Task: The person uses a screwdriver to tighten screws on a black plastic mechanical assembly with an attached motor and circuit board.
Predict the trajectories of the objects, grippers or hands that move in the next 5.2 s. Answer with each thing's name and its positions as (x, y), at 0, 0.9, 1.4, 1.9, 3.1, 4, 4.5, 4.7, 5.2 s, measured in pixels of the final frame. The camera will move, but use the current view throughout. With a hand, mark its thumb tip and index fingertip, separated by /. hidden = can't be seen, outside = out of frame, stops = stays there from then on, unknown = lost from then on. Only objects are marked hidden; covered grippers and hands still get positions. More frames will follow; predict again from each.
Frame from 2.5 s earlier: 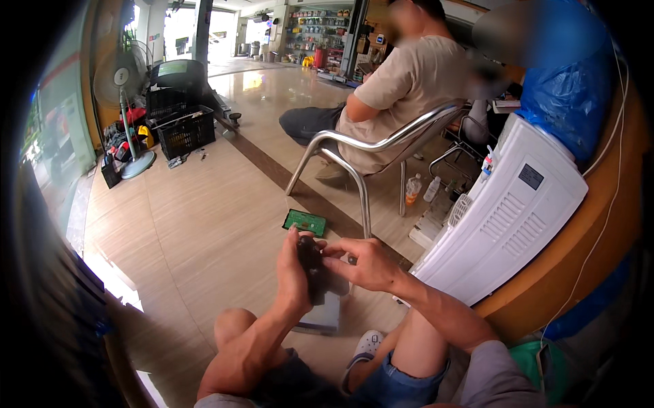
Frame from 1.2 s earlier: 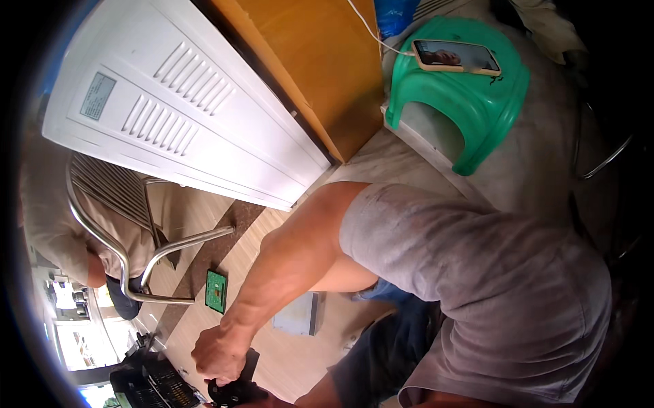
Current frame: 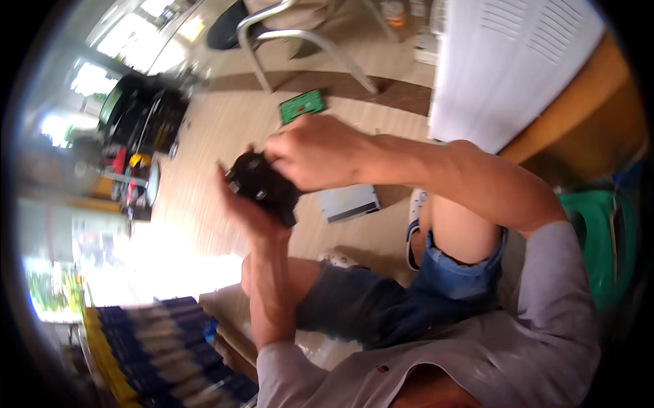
black gear housing with gray motor: (268, 188) (252, 184) (246, 184) (254, 187) (301, 196) stops
green-handled screwdriver: hidden (318, 154) (317, 158) (317, 129) (267, 144) (263, 146) (259, 145) (285, 123) (266, 142)
left hand: (215, 168)/(251, 144) (198, 182)/(223, 152) (185, 186)/(218, 147) (202, 178)/(235, 149) (245, 164)/(288, 135) (250, 164)/(294, 141) (251, 166)/(285, 150) (253, 164)/(299, 157) (255, 162)/(289, 151)
right hand: (281, 162)/(283, 160) (295, 194)/(294, 157) (290, 197)/(294, 160) (294, 170)/(296, 131) (246, 141)/(244, 119) (244, 154)/(229, 120) (251, 144)/(228, 109) (273, 133)/(258, 103) (251, 146)/(233, 119)

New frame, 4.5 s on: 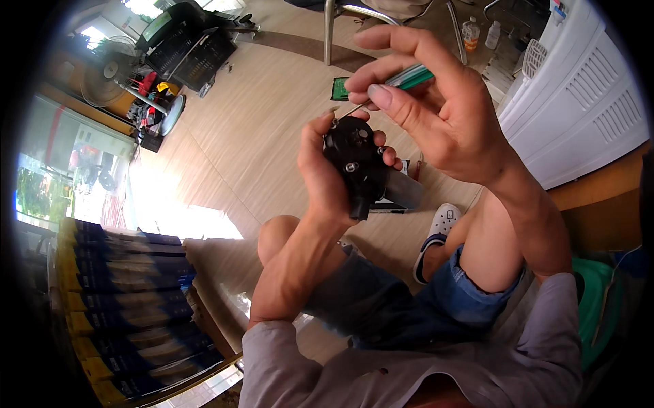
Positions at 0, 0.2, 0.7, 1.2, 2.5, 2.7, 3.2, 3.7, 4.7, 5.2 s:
black gear housing with gray motor: (364, 165) (370, 164) (365, 164) hidden (335, 162) (343, 159) (332, 158) (311, 156) (313, 146) (335, 170)
left hand: (326, 114)/(366, 113) (330, 113)/(387, 125) (333, 112)/(369, 117) unknown
right hand: (383, 83)/(365, 38) (383, 88)/(373, 54) (377, 86)/(366, 50) (386, 96)/(369, 55) (322, 77)/(319, 61) (319, 78)/(311, 56) (316, 90)/(314, 66) (326, 98)/(319, 82) (297, 83)/(287, 60) (340, 108)/(327, 79)

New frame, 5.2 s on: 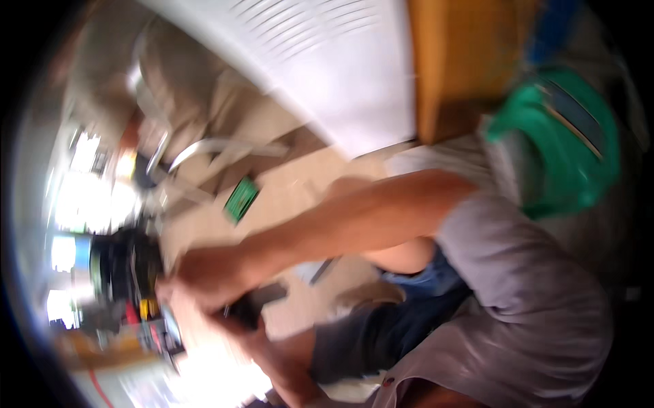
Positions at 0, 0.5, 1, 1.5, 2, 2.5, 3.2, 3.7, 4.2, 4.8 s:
black gear housing with gray motor: (248, 306) (250, 309) (244, 310) (236, 310) stops
green-handled screwdriver: hidden (200, 276) (194, 282) (203, 303) (204, 304) (206, 303) (206, 295) (208, 288) (204, 297) (199, 306)
left hand: (211, 303)/(212, 283) (204, 297)/(222, 278) (197, 300)/(216, 281) (192, 307)/(207, 288) stops
right hand: (197, 300)/(178, 295) (205, 281)/(195, 277) (195, 286)/(191, 280) (203, 305)/(197, 298) (207, 306)/(197, 304) (210, 307)/(202, 301) (209, 304)/(193, 291) (208, 295)/(190, 283) (202, 299)/(180, 289) (198, 315)/(180, 299)

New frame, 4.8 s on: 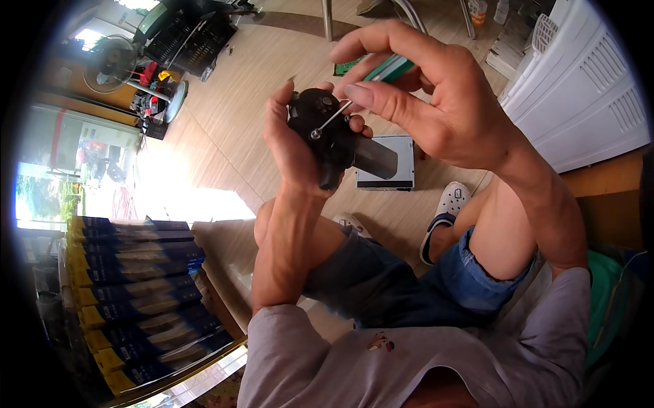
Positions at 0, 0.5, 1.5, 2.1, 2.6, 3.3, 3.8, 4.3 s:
right hand: (358, 92)/(339, 53) (358, 95)/(349, 64) (360, 105)/(346, 68) (358, 99)/(342, 61) (353, 102)/(332, 57) (363, 101)/(354, 71) (359, 97)/(344, 64) (361, 106)/(352, 76)

